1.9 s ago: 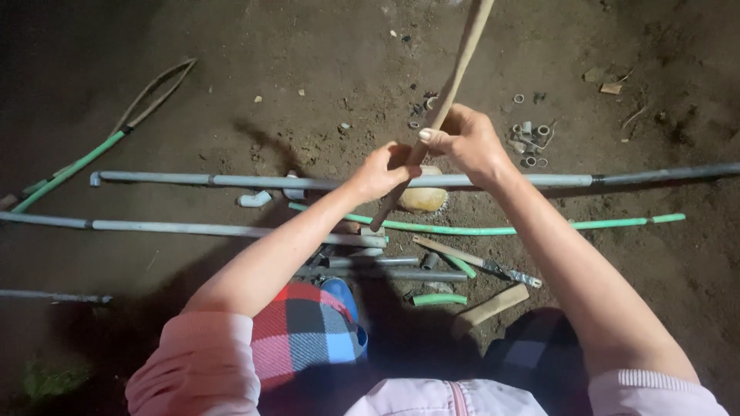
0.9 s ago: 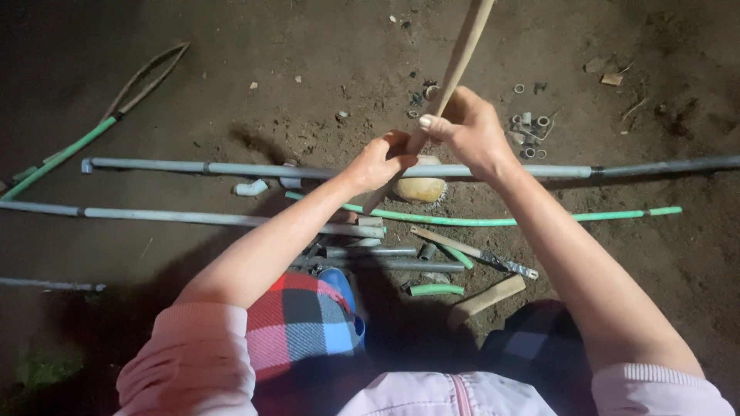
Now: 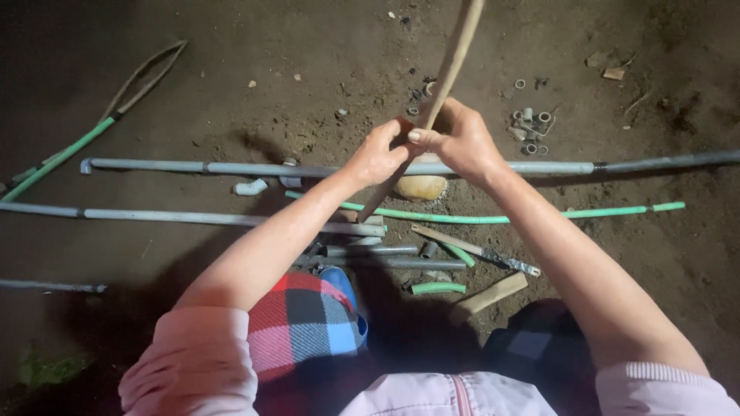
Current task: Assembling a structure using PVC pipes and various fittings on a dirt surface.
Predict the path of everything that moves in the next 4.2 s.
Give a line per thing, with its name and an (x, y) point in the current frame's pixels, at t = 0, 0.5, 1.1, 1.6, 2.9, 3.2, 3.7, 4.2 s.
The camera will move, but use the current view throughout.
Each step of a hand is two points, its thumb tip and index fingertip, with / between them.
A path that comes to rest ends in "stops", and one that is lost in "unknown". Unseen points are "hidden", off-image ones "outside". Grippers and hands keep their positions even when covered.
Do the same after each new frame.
tan flexible hose: (428, 116) (422, 118) (416, 123) (417, 123) (420, 124) (423, 137) (425, 147) (424, 156)
left hand: (419, 148)/(419, 140) (433, 151)/(425, 117) (433, 145)/(422, 118) (432, 141)/(417, 114) (418, 136)/(417, 136) (429, 156)/(426, 142) (432, 139)/(430, 134) (435, 139)/(434, 126)
right hand: (406, 134)/(422, 118) (408, 140)/(413, 124) (400, 136)/(407, 123) (402, 134)/(409, 126) (401, 121)/(416, 109) (422, 116)/(422, 82) (419, 129)/(425, 98) (423, 114)/(429, 81)

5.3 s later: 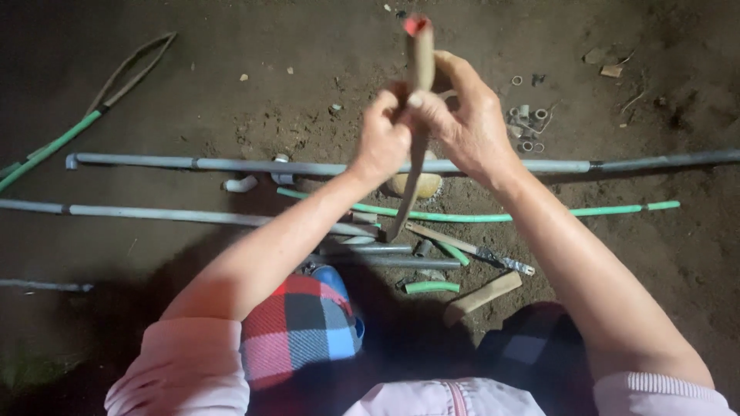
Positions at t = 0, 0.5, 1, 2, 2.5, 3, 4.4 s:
tan flexible hose: (419, 143) (432, 119) (427, 96) (444, 97) (449, 88) (456, 79) (461, 75)
left hand: (420, 101)/(424, 96) (407, 117)/(408, 126) (422, 138)/(421, 129) (438, 147)/(428, 145) (415, 142)/(420, 139) (426, 150)/(416, 156) (418, 159)/(417, 153)
right hand: (411, 100)/(423, 57) (427, 105)/(428, 100) (409, 121)/(423, 86) (417, 131)/(427, 113) (409, 123)/(428, 118) (418, 118)/(434, 106) (407, 149)/(424, 129)

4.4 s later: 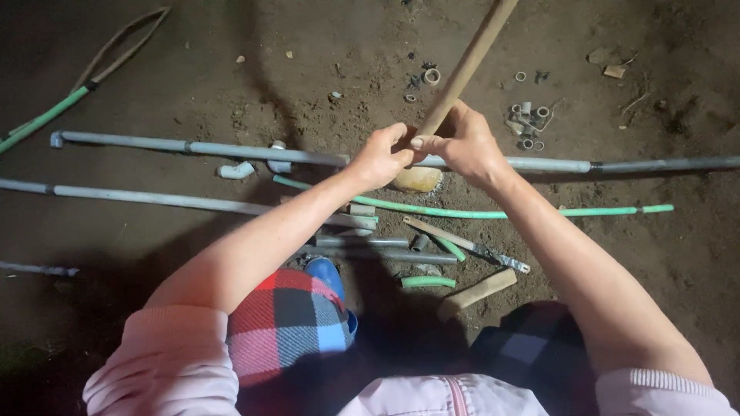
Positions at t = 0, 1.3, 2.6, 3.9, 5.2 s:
tan flexible hose: (465, 72) (457, 59) (325, 76) (330, 159) (377, 151)
left hand: (418, 156)/(418, 150) (416, 159)/(408, 156) (403, 155)/(404, 141) (395, 145)/(389, 123) (401, 159)/(398, 136)
right hand: (409, 145)/(427, 125) (396, 155)/(416, 130) (422, 157)/(435, 141) (419, 124)/(445, 79) (402, 139)/(414, 125)

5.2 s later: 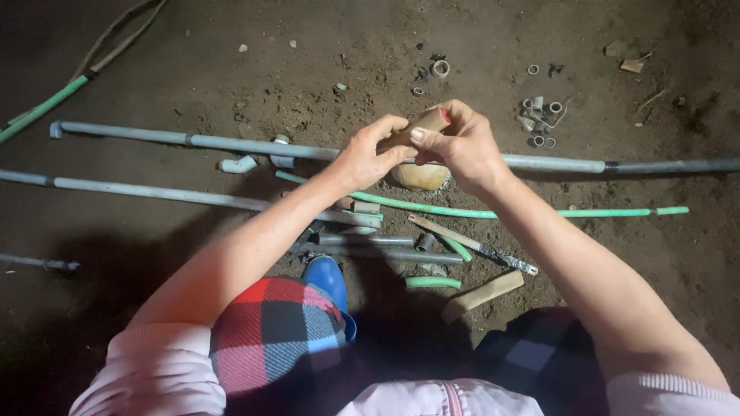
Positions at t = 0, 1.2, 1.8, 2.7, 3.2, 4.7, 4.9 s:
tan flexible hose: (387, 141) (236, 174) (239, 168) (226, 189) (231, 183) (245, 208) (254, 206)
gray PVC pipe with black extension: (578, 165) (576, 166) (572, 165) (568, 180) stops
left hand: (412, 150)/(410, 126) (327, 176)/(329, 163) (333, 177)/(339, 159) (348, 181)/(341, 193) (355, 188)/(348, 197) (362, 206)/(348, 213) (365, 208)/(348, 209)
right hand: (414, 129)/(427, 115) (408, 186)/(400, 164) (411, 186)/(396, 161) (419, 206)/(407, 179) (427, 211)/(408, 186) (423, 222)/(414, 195) (420, 217)/(417, 195)

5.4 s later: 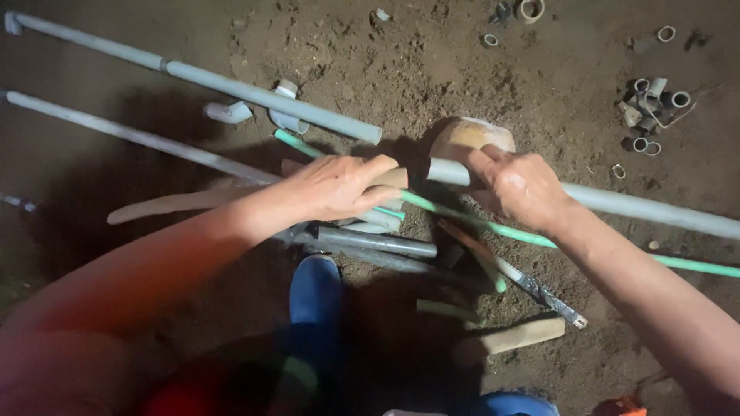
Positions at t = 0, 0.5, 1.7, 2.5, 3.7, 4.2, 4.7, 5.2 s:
tan flexible hose: (249, 194) (243, 188) (331, 122) (378, 95) (300, 62) (360, 99) (413, 132) (460, 161)
gray PVC pipe with black extension: (700, 222) (699, 222) outside outside outside outside outside outside
left hand: (392, 188)/(392, 172) (382, 191)/(386, 168) (532, 161)/(536, 117) (566, 145)/(563, 108) (561, 120)/(548, 118) (580, 172)/(582, 118) (578, 167)/(624, 88) (595, 203)/(632, 123)
right hand: (475, 197)/(476, 171) (453, 191)/(457, 153) (524, 161)/(559, 139) (669, 146)/(675, 142) (599, 118)/(616, 122) (586, 137)/(615, 133) (631, 133)/(639, 124) (615, 148)/(628, 124)

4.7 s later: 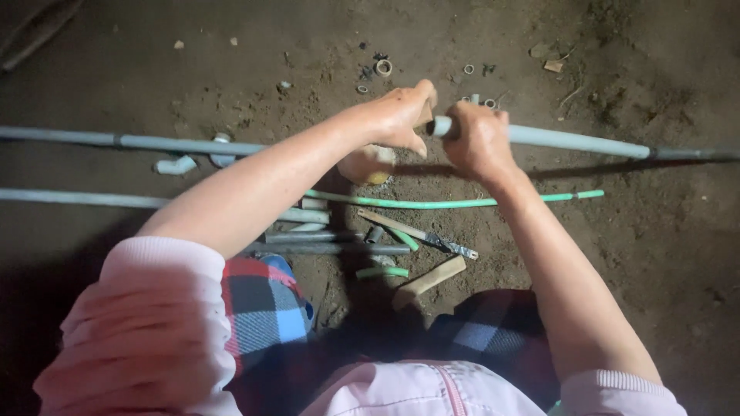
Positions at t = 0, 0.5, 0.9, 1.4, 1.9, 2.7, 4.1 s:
tan flexible hose: (308, 157) (349, 173) (329, 174) (417, 128) (230, 173) (262, 149) (255, 149)
gray PVC pipe with black extension: (613, 147) (616, 151) (612, 153) (609, 155) (619, 153) (618, 158) (618, 164)
left hand: (423, 156)/(429, 104) (440, 175)/(442, 123) (430, 139)/(417, 136) (428, 134)/(431, 123) (430, 140)/(431, 129) (430, 153)/(428, 139) (424, 157)/(423, 153)
right hand: (449, 132)/(449, 125) (436, 138)/(433, 119) (433, 141)/(436, 115) (441, 152)/(451, 129) (443, 148)/(452, 131) (441, 147)/(447, 140) (433, 163)/(441, 149)

